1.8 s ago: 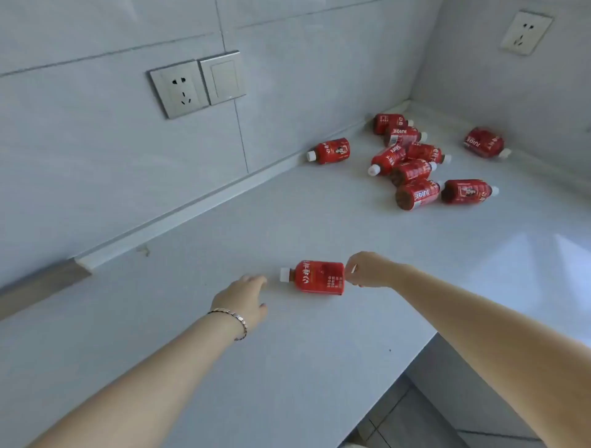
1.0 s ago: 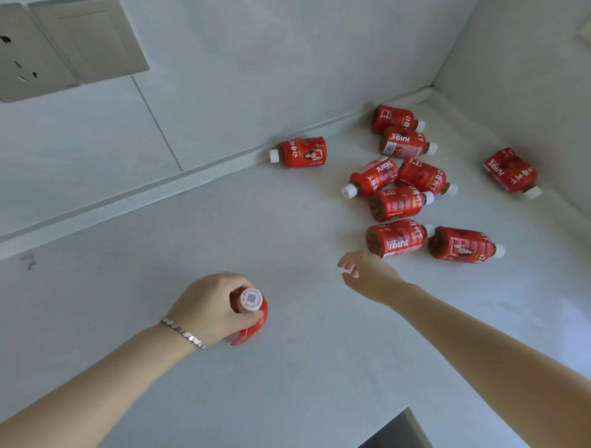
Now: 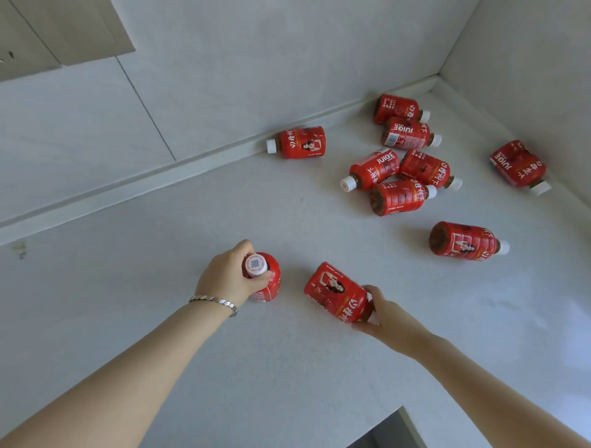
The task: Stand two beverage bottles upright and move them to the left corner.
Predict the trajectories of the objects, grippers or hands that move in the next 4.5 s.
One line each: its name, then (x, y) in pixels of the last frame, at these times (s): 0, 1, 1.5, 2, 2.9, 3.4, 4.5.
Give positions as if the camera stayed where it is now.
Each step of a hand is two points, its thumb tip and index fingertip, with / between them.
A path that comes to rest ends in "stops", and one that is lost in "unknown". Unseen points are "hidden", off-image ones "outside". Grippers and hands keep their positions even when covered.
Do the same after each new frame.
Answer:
red beverage bottle: (264, 276) outside outside outside stops
red beverage bottle: (339, 293) outside outside outside stops
red beverage bottle: (465, 241) hidden hidden hidden (468, 239) (457, 245) (442, 233)
red beverage bottle: (400, 197) (400, 197) (400, 197) (400, 197) (400, 197) (400, 197) (396, 225)
left hand: (270, 274)/(252, 267) outside outside outside (304, 252)/(307, 258) (350, 244)/(355, 251) (405, 216)/(391, 200)
right hand: (351, 324)/(358, 288) outside outside outside (452, 246)/(445, 239) (495, 259)/(496, 248) (455, 221)/(458, 212)

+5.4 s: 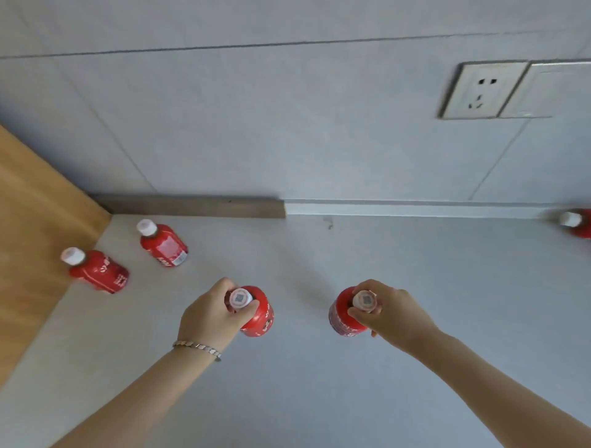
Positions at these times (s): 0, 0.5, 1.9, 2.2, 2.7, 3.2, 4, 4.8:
red beverage bottle: (349, 312) (187, 288) hidden hidden hidden hidden (172, 283) (172, 283)
red beverage bottle: (253, 311) (104, 322) hidden hidden hidden hidden hidden (100, 322)
red beverage bottle: outside outside outside outside outside outside (529, 368) (101, 367)
red beverage bottle: outside outside outside outside outside outside outside (153, 330)
left hand: (257, 299)/(240, 303) (98, 309)/(85, 308) outside outside outside outside (524, 361)/(481, 350) (109, 348)/(92, 349)
right hand: (350, 311)/(351, 299) (148, 277)/(164, 267) outside outside outside outside (573, 349)/(569, 338) (146, 322)/(165, 297)

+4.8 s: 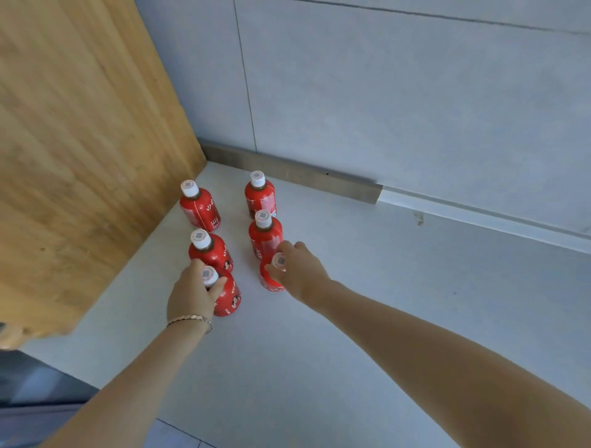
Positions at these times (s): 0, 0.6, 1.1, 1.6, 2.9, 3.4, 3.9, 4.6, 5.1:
red beverage bottle: (273, 272) (260, 268) stops
red beverage bottle: outside outside outside outside outside outside outside outside (382, 352)
red beverage bottle: outside outside outside outside outside outside outside outside (459, 349)
left hand: (224, 278)/(209, 275) (343, 319)/(348, 325) outside outside outside outside outside outside (388, 328)/(345, 330)
right hand: (267, 263)/(279, 247) (401, 329)/(396, 321) outside outside outside outside outside outside (453, 333)/(450, 311)

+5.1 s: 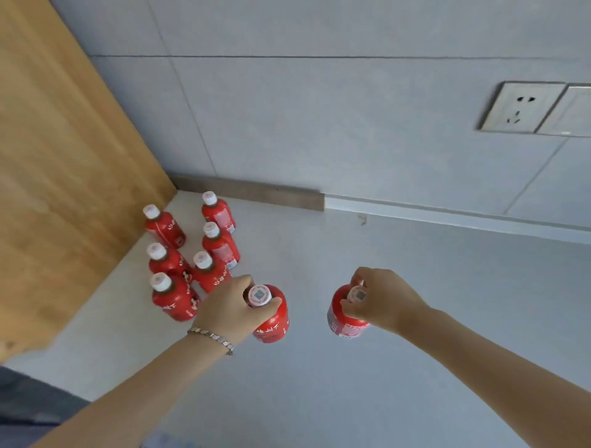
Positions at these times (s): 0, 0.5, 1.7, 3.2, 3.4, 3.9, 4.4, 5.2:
red beverage bottle: (269, 313) (112, 289) (132, 265) stops
red beverage bottle: (347, 311) (247, 296) (248, 247) stops
left hand: (281, 297)/(251, 305) (113, 281)/(97, 289) (253, 262)/(255, 270) outside outside outside outside outside
right hand: (342, 299)/(348, 284) (232, 279)/(246, 269) (321, 293)/(324, 290) outside outside outside outside outside

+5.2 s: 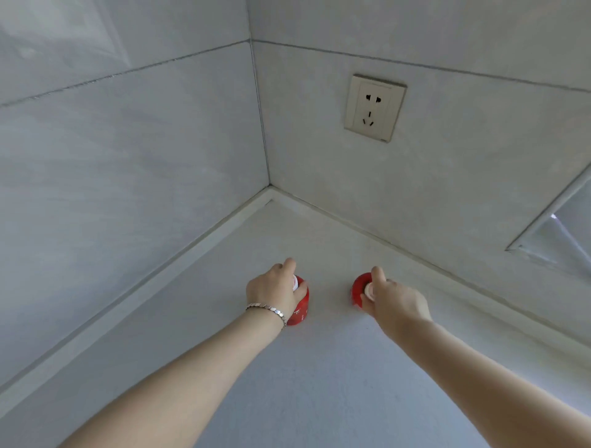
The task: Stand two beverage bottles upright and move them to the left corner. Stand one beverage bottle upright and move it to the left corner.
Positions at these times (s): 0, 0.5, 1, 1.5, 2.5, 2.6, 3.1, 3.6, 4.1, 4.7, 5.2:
red beverage bottle: (364, 290) outside hidden hidden hidden hidden hidden hidden hidden hidden hidden
red beverage bottle: (296, 300) outside hidden hidden hidden hidden hidden hidden hidden hidden hidden
left hand: (304, 276)/(288, 270) outside unknown
right hand: (369, 292)/(376, 276) outside unknown

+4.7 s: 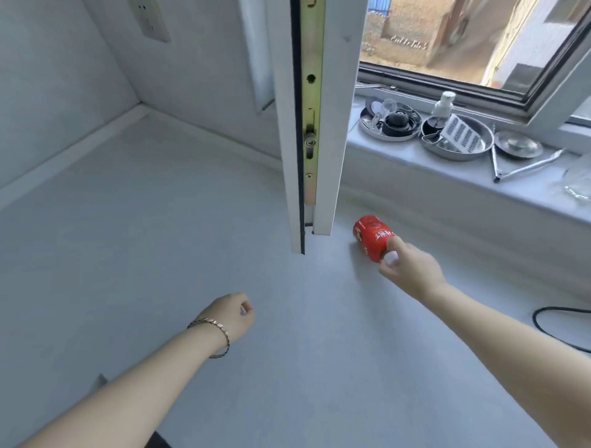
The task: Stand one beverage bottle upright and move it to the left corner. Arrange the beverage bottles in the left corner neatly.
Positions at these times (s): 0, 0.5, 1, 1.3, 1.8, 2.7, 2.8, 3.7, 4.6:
red beverage bottle: (375, 238) (192, 412) outside outside outside outside stops
left hand: (247, 307)/(250, 312) outside unknown
right hand: (385, 262)/(390, 253) (162, 409)/(173, 385) outside outside outside unknown

